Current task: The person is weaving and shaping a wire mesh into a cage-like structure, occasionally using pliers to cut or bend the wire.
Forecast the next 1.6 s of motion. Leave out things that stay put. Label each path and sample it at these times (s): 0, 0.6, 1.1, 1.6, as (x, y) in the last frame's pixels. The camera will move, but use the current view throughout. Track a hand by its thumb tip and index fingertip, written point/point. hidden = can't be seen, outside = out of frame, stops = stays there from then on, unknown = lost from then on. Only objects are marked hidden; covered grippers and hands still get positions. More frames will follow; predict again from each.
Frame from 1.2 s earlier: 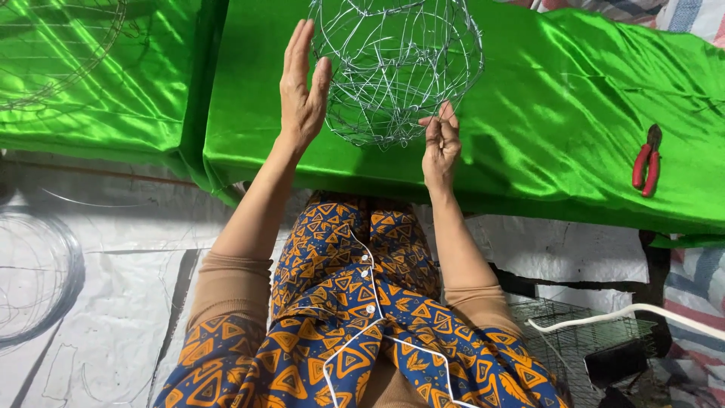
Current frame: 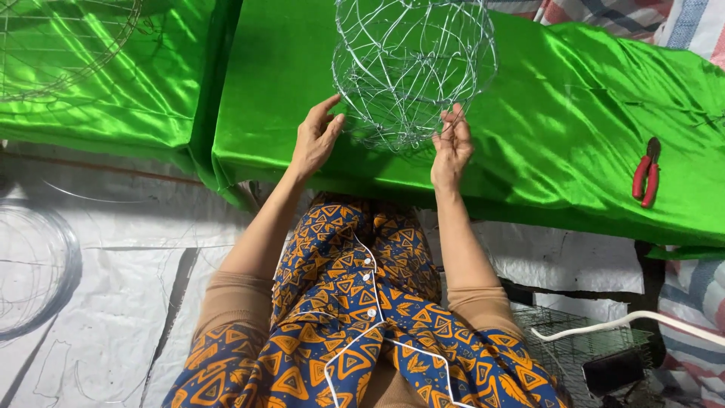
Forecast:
silver wire mesh cage: (412, 68) (408, 58) (414, 59) (409, 51)
left hand: (344, 116)/(339, 94) (363, 148)/(354, 112) (359, 153)/(366, 132) (361, 83)/(322, 17)
right hand: (450, 121)/(445, 113) (470, 98)/(464, 91) (493, 69)/(477, 68) (479, 45)/(458, 48)

